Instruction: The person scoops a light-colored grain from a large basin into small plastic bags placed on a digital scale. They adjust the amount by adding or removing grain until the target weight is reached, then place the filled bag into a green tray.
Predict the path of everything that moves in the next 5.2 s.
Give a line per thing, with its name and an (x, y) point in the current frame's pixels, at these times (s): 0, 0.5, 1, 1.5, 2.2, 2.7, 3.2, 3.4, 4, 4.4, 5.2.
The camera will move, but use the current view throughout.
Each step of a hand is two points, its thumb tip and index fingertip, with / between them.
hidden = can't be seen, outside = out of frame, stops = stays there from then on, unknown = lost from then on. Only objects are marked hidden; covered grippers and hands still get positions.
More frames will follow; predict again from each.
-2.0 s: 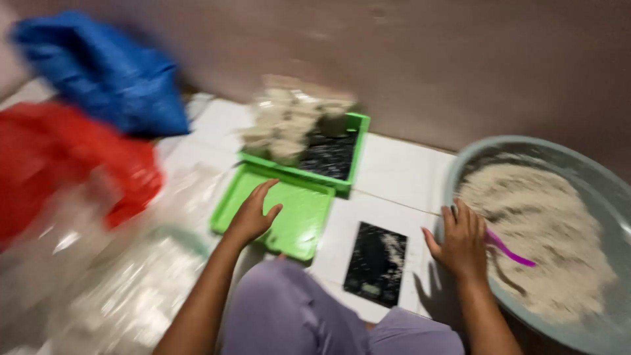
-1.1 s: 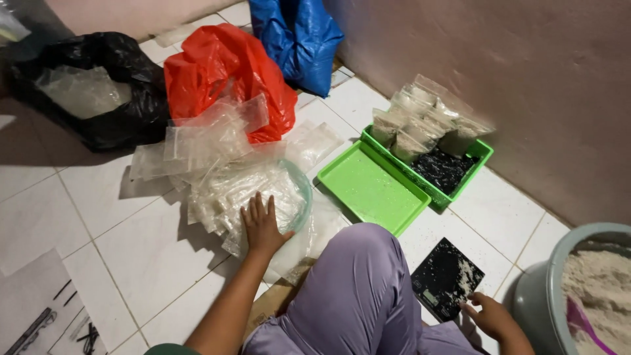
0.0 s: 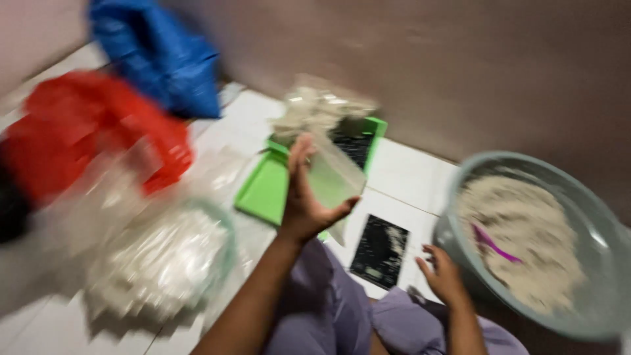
small clear plastic bag: (333, 179) (417, 240) (419, 234) (416, 246) (420, 238) (417, 233) (413, 234) (411, 238) (415, 241) (475, 234) (502, 227)
left hand: (355, 201)/(308, 145) (416, 266)/(419, 204) (417, 264)/(421, 205) (411, 268)/(433, 222) (417, 265)/(426, 213) (423, 251)/(423, 216) (417, 249)/(418, 220) (412, 245)/(414, 221) (421, 251)/(417, 220) (482, 244)/(479, 216) (505, 230)/(498, 200)
right hand: (418, 260)/(422, 248) (414, 261)/(427, 239) (419, 256)/(429, 236) (424, 243)/(435, 230) (434, 228)/(439, 227) (533, 272)/(540, 276) (542, 272)/(541, 279) (541, 271)/(540, 280) (541, 272)/(540, 283) (543, 272)/(544, 283) (521, 270)/(533, 265)

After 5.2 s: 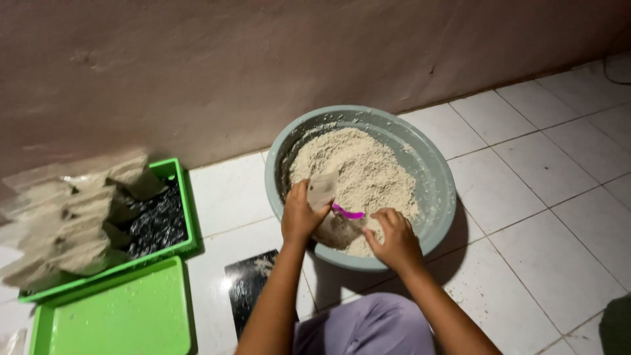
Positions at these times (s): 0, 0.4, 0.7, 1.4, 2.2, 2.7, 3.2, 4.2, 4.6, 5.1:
magenta plastic scoop: (345, 213) (352, 200) (358, 190) (357, 196) (332, 195) (367, 208) (378, 227) (351, 181) (329, 187) (372, 221)
right hand: (366, 231)/(372, 218) (339, 219)/(342, 218) (377, 198)/(377, 200) (373, 207)/(371, 207) (343, 204)/(347, 202) (380, 216)/(385, 214) (386, 223)/(390, 226) (365, 180)/(370, 181) (346, 181)/(349, 191) (387, 215)/(388, 219)

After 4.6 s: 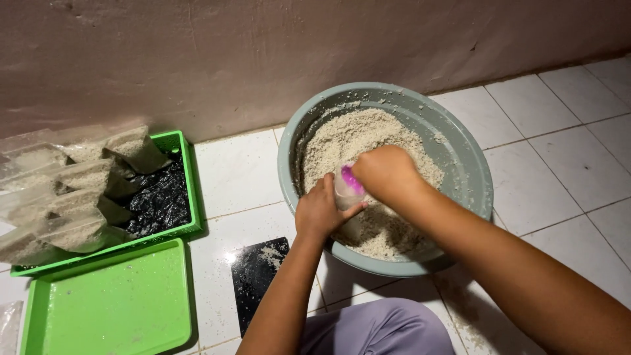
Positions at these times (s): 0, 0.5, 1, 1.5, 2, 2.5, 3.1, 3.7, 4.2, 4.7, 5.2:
small clear plastic bag: (347, 195) (350, 194) (352, 193) (356, 179) (353, 189) stops
magenta plastic scoop: (353, 178) (394, 216) (388, 224) (388, 224) (388, 224) (388, 216) (398, 223) (417, 173) (379, 164) (359, 167) (391, 188)
left hand: (364, 207)/(333, 180) (366, 208)/(332, 181) (365, 208)/(332, 181) (367, 217)/(331, 168) (360, 222)/(335, 172) (362, 217)/(336, 173) (359, 217)/(337, 175) stops
right hand: (373, 173)/(375, 184) (411, 211)/(411, 215) (382, 190)/(378, 176) (362, 184)/(366, 187) (394, 185)/(388, 183) (403, 218)/(404, 217) (407, 225)/(411, 227) (440, 180)/(443, 186) (397, 158)/(412, 164) (382, 163)/(386, 179) (414, 196)/(418, 194)

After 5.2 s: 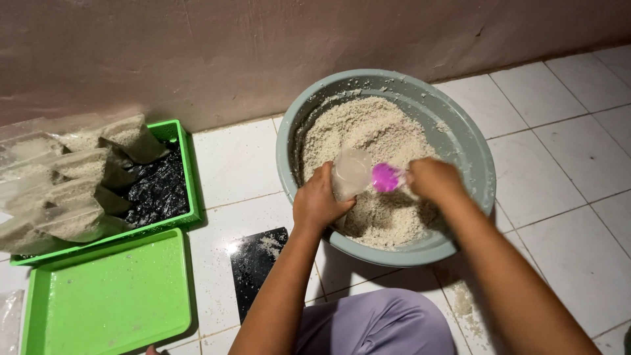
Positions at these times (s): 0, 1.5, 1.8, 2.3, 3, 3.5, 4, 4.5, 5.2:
magenta plastic scoop: (390, 177) (392, 150) (375, 157) (373, 144) (370, 203) (403, 185) (377, 150) (381, 145) (380, 214)
right hand: (413, 186)/(418, 184) (414, 152)/(422, 156) (392, 159)/(403, 163) (403, 151)/(414, 163) (379, 209)/(387, 209) (426, 186)/(429, 189) (400, 155)/(405, 163) (412, 158)/(414, 167) (388, 198)/(387, 183)

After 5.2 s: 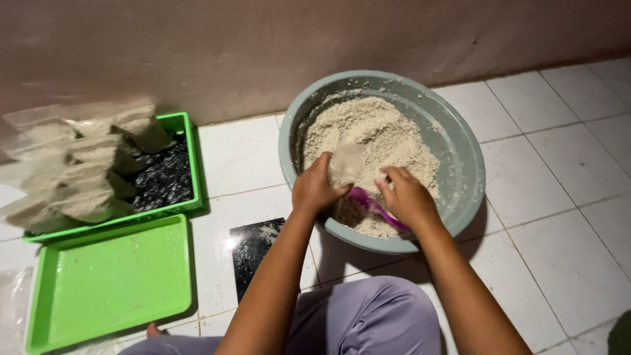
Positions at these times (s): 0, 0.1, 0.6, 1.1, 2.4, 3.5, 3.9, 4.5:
small clear plastic bag: (346, 167) (346, 165) (302, 151) (207, 236) (254, 256) (255, 252) stops
left hand: (348, 192)/(333, 161) (350, 190)/(336, 158) (313, 183)/(289, 135) (212, 261)/(194, 224) (237, 251)/(228, 257) (231, 249)/(233, 250) (219, 237)/(214, 244) (193, 249)/(191, 255)
right hand: (380, 186)/(380, 173) (368, 183)/(373, 157) (315, 156)/(321, 155) (225, 214)/(226, 223) (270, 239)/(270, 243) (266, 230)/(269, 233) (265, 232)/(271, 230) (384, 225)/(389, 225)

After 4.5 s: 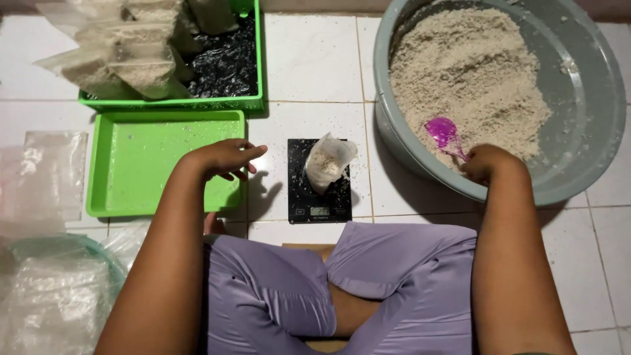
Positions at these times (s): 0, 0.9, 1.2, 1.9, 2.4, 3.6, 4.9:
magenta plastic scoop: (451, 141) (458, 151) (465, 141) (472, 122) (378, 140) (363, 151) (451, 95)
left hand: (267, 148)/(257, 156) (275, 154)/(261, 159) (284, 143)/(279, 144) (298, 148)/(289, 151) (311, 156)/(301, 154) (298, 141)/(286, 146) (274, 156)/(262, 164)
right hand: (466, 172)/(470, 173) (473, 155)/(469, 160) (488, 148)/(486, 157) (495, 138)/(490, 141) (414, 155)/(408, 152) (389, 155)/(403, 171) (482, 114)/(475, 114)

